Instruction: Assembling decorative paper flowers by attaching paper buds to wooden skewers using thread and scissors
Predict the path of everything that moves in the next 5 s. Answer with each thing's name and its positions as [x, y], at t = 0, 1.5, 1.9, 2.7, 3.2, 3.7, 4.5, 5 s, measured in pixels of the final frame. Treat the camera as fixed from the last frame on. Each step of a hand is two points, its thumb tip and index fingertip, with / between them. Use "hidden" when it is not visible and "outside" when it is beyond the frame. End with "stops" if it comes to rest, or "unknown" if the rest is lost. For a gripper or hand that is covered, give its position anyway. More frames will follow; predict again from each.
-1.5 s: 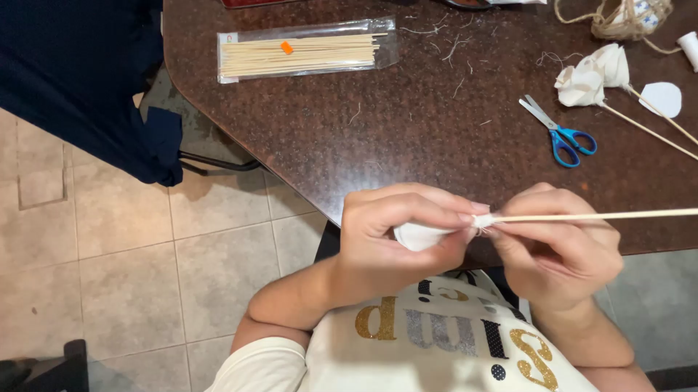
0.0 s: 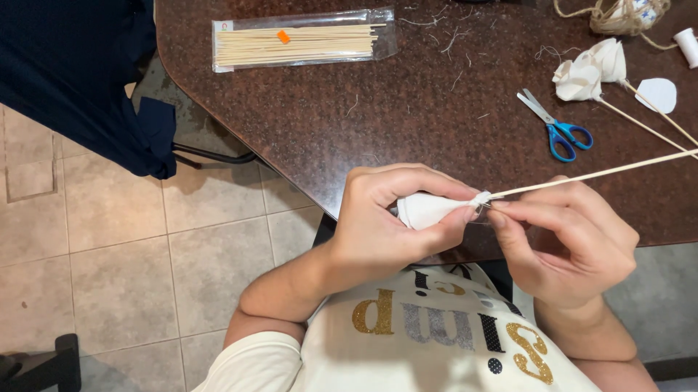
white paper flower on wooden skewer: [478, 200] [472, 186] [440, 144] [446, 162] [454, 172] [451, 172] [458, 175] [453, 168]
length of white thread: [483, 213] [461, 225] [471, 193] [445, 183] [465, 155] [560, 197] [459, 206] [480, 195]
left hand: [476, 212]/[473, 199] [470, 197]/[466, 182] [442, 153]/[429, 149] [454, 174]/[443, 136] [458, 186]/[454, 137] [457, 185]/[453, 140] [463, 188]/[455, 143] [457, 182]/[453, 135]
right hand: [493, 203]/[504, 204] [472, 192]/[476, 198] [476, 251]/[500, 234] [496, 247]/[509, 240] [479, 119]/[487, 129] [662, 233]/[630, 231] [471, 215]/[465, 210] [536, 244]/[534, 253]

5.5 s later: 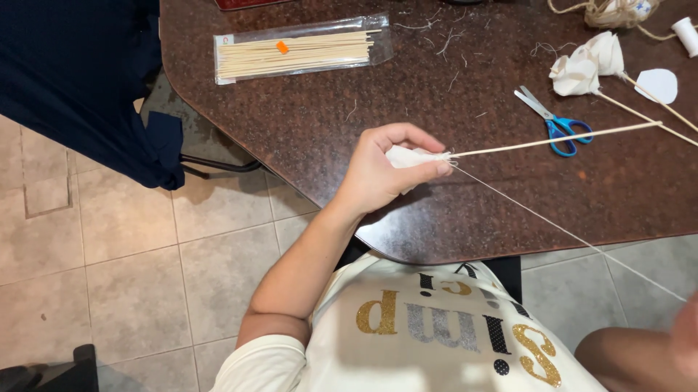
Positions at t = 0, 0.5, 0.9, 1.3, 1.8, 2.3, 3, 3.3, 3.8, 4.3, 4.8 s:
white paper flower on wooden skewer: [442, 157] [441, 145] [453, 147] [453, 141] [430, 141] [424, 158] [426, 146] stops
blue-handled scissors: [553, 122] [553, 122] [553, 122] [553, 122] [553, 122] [487, 219] [439, 188] [509, 185] [554, 157] [603, 152] [603, 152]
length of white thread: [525, 206] [566, 214] [476, 191] [450, 172] [484, 184] [480, 178] [476, 156] [473, 138] [655, 148] [580, 70] [420, 31]
left hand: [448, 169]/[443, 144] [437, 155]/[441, 151] [445, 159]/[444, 150] [430, 157]/[438, 157] [416, 151]/[410, 154] [410, 155]/[405, 163] [416, 159]/[414, 156] [403, 133]/[403, 136] [480, 163]/[472, 171] [406, 77]/[399, 89] [319, 116]/[313, 87]

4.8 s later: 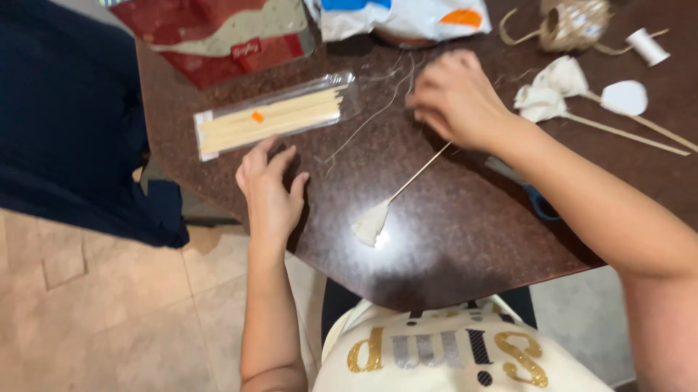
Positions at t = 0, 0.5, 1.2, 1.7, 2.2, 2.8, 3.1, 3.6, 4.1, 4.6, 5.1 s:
white paper flower on wooden skewer: [384, 206] [431, 108] [504, 143] [491, 162] [498, 126] [474, 130] [501, 124] [469, 154] [493, 141] [480, 136] [497, 131]
length of white thread: [373, 115] [419, 106] stops
left hand: [303, 178]/[293, 154] [374, 134]/[369, 114] [479, 139]/[476, 92] [474, 136]/[477, 130] [454, 120]/[443, 120] [463, 137]/[460, 83] [470, 147]/[470, 132] [440, 135]/[443, 116] [462, 138]/[464, 123] [443, 129]/[448, 97] [477, 156]/[485, 147]
right hand: [418, 120]/[420, 110] [444, 153]/[440, 156] [481, 134]/[490, 124] [486, 143]/[499, 112] [463, 155]/[485, 100] [467, 144]/[469, 146] [484, 135]/[474, 142] [461, 151]/[456, 150] [474, 140]/[459, 150] [480, 142]/[457, 155] [486, 135]/[463, 154]

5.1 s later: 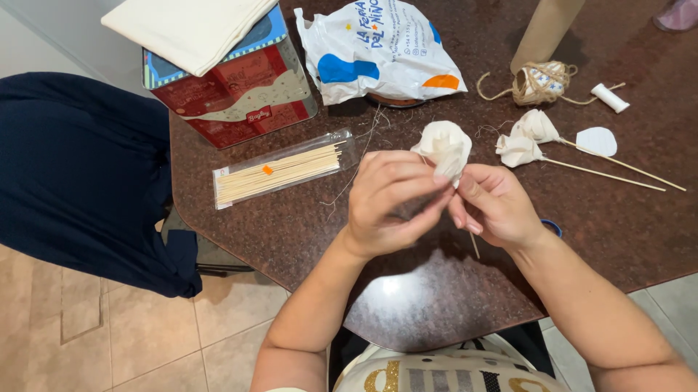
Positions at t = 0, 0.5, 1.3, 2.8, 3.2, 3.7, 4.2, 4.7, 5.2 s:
white paper flower on wooden skewer: [450, 171] [445, 190] [446, 189] [441, 233] [420, 154] [399, 141] [410, 148] [399, 156] [393, 166]
left hand: [445, 193]/[447, 185] [437, 194]/[420, 180] [445, 243]/[403, 145] [448, 246]/[442, 223] [416, 167]/[410, 154] [411, 145]/[395, 121] [378, 140]/[379, 124] [358, 157]/[368, 137] [361, 159]/[369, 138]
right hand: [462, 175]/[445, 193] [458, 190]/[441, 210] [463, 191]/[448, 212] [443, 211]/[444, 206] [424, 204]/[422, 197] [410, 206]/[411, 195] [411, 202]/[412, 194] [408, 208]/[411, 206] [408, 209]/[409, 206]

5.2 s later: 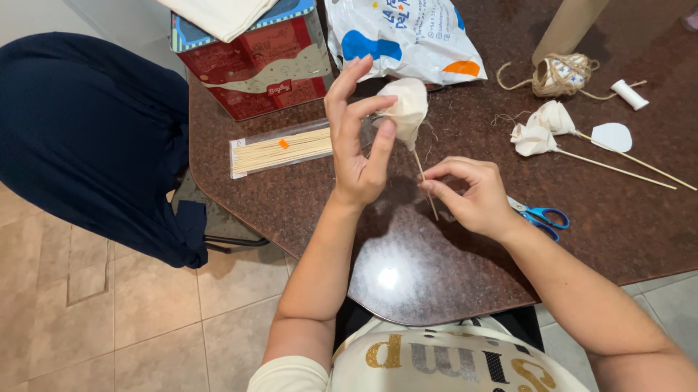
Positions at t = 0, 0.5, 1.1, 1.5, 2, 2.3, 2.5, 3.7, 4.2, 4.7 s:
white paper flower on wooden skewer: [410, 140] [419, 124] [408, 111] [450, 146] [465, 160] [468, 168] stops
blue-handled scissors: [529, 213] [529, 213] [529, 213] [529, 213] [521, 219] [515, 208] [518, 205] [552, 225] [566, 220] [571, 224]
left hand: [385, 121]/[394, 102] [398, 134]/[389, 111] [413, 122]/[415, 122] [450, 158]/[450, 158] [464, 174]/[461, 177] [467, 181]/[464, 187] [470, 182]/[467, 188] [466, 183]/[465, 183] [462, 176]/[472, 169] [457, 169]/[470, 159]
right hand: [422, 184]/[423, 181] [427, 179]/[428, 176] [501, 152]/[503, 141] [561, 244]/[566, 230] [503, 238]/[539, 238] [498, 228]/[534, 229] [498, 225]/[536, 226] [531, 238]/[573, 243] [564, 239]/[609, 236] [580, 243]/[629, 240]

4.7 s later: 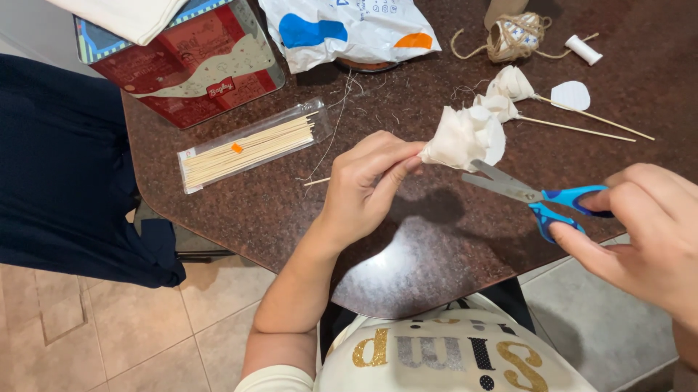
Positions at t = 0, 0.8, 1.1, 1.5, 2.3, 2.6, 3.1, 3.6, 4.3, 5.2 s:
white paper flower on wooden skewer: [431, 154] [416, 130] [391, 109] [112, 181] [175, 261] [216, 225] [366, 160] [380, 168] [364, 168] [366, 155]
blue-handled scissors: [541, 199] [549, 174] [485, 186] [563, 171] stops
length of white thread: [336, 128] [336, 128] [336, 128] [336, 128] [342, 101] [365, 91] stops
white paper flower on wooden skewer: [513, 114] [513, 114] [513, 114] [513, 114] [513, 114] [513, 114] [518, 111] [433, 167] [420, 173] [420, 173]
white paper flower on wooden skewer: [530, 94] [530, 94] [530, 94] [530, 94] [530, 94] [530, 94] [530, 94] [530, 94] [527, 80] [449, 158]
left hand: [416, 160]/[429, 148] [402, 139]/[416, 135] [378, 121]/[390, 116] [167, 201]/[163, 166] [193, 271]/[205, 251] [232, 240]/[240, 226] [367, 171]/[368, 168] [381, 175]/[361, 164] [362, 172]/[347, 168] [379, 127]/[379, 117]
right hand: [552, 217]/[599, 208] [542, 204]/[580, 189] [499, 204]/[513, 196] [456, 298]/[419, 290] [356, 114]/[354, 101] [472, 186]/[466, 163] [579, 129]/[576, 118] [464, 206]/[459, 199] [594, 128]/[598, 128] [501, 43]/[534, 6]

